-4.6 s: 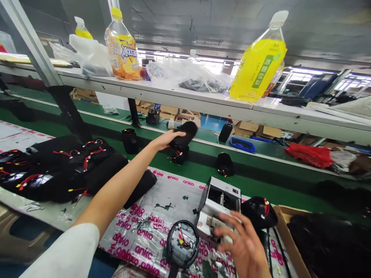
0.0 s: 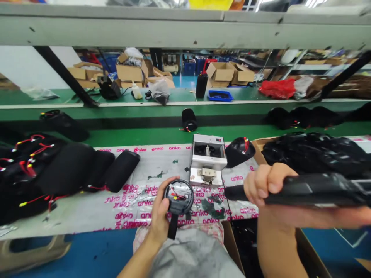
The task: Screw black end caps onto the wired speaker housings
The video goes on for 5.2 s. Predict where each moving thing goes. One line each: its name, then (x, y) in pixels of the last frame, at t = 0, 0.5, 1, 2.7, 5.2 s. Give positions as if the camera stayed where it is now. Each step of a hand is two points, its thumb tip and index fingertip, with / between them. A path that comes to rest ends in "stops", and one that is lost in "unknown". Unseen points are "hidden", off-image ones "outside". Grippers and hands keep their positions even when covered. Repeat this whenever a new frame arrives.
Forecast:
black electric screwdriver: (301, 191) (228, 166) (200, 179) (250, 174) hidden
left hand: (168, 193)/(175, 179) (173, 191)/(186, 178) (179, 175)/(193, 180) (170, 183)/(184, 183) (177, 212)/(170, 182)
right hand: outside/(268, 188) (266, 164)/(207, 165) unknown

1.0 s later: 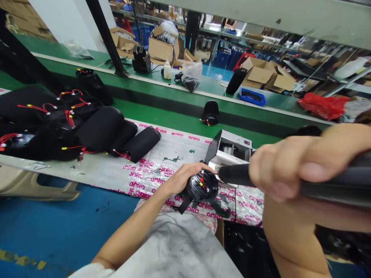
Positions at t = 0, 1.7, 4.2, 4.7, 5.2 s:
black speaker housing with end cap: (202, 187) (198, 189) (194, 190) (196, 190) (198, 190)
black electric screwdriver: (301, 179) (334, 190) hidden (259, 174) hidden
left hand: (204, 166)/(215, 174) (194, 170)/(205, 174) (199, 199)/(194, 169) (206, 207)/(190, 171) (208, 210)/(192, 171)

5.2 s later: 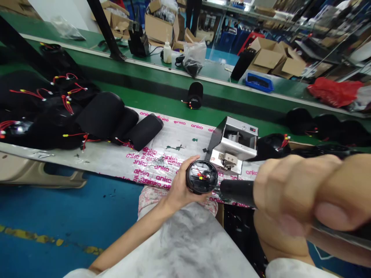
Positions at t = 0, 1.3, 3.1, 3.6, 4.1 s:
black speaker housing with end cap: (201, 177) (200, 178) (203, 178) (202, 177) (192, 110)
black electric screwdriver: hidden (318, 182) (246, 200) (279, 183) (270, 188)
left hand: (212, 194)/(195, 158) (208, 194)/(194, 160) (208, 194)/(197, 159) (208, 198)/(196, 158) (202, 109)/(193, 90)

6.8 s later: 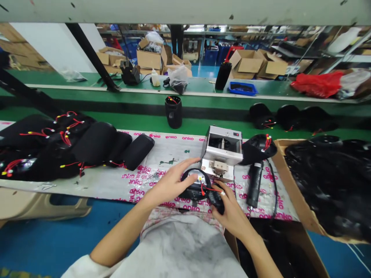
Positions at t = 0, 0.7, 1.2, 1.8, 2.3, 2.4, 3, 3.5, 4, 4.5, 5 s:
black end cap with strap: (216, 200) (215, 198) (215, 198) (215, 198) (217, 197) (218, 197) (240, 198) (236, 193) (241, 189) (227, 188) (200, 188)
left hand: (197, 176)/(202, 163) (200, 179)/(201, 164) (196, 168)/(194, 177) (192, 170)/(192, 181) (199, 208)/(195, 169) (201, 204)/(195, 171) (207, 193)/(201, 196) (217, 188)/(213, 190) (217, 187)/(214, 189) (214, 189)/(214, 190) (188, 179)/(194, 169)
right hand: (215, 205)/(210, 186) (198, 170)/(203, 175) (197, 173)/(201, 170) (204, 175)/(204, 174) (221, 190)/(219, 184) (221, 203)/(218, 192) (259, 198)/(230, 176) (255, 201)/(238, 176) (249, 208)/(247, 170) (230, 212)/(231, 169) (184, 211)/(206, 166)

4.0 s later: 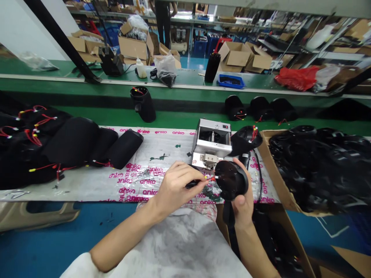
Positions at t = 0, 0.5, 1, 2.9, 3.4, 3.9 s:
black wired speaker housing: (191, 181) (191, 183) (188, 185) (186, 183) stops
black end cap with strap: (231, 179) (218, 179) (191, 181) (187, 180) stops
left hand: (208, 179)/(205, 182) (206, 181)/(205, 182) (179, 173)/(185, 163) (179, 164)/(194, 167) (175, 162)/(186, 164) (176, 164)/(186, 166)
right hand: (238, 196)/(236, 161) (220, 202)/(221, 160) (176, 205)/(197, 159) (207, 201)/(212, 192) unknown

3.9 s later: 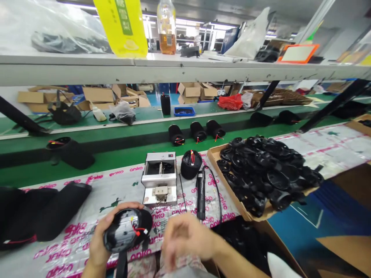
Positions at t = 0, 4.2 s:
black electric screwdriver: (201, 195) (72, 217)
left hand: (112, 213)/(133, 209) (130, 207)/(144, 212)
right hand: (167, 254)/(170, 246) (63, 218)/(72, 243)

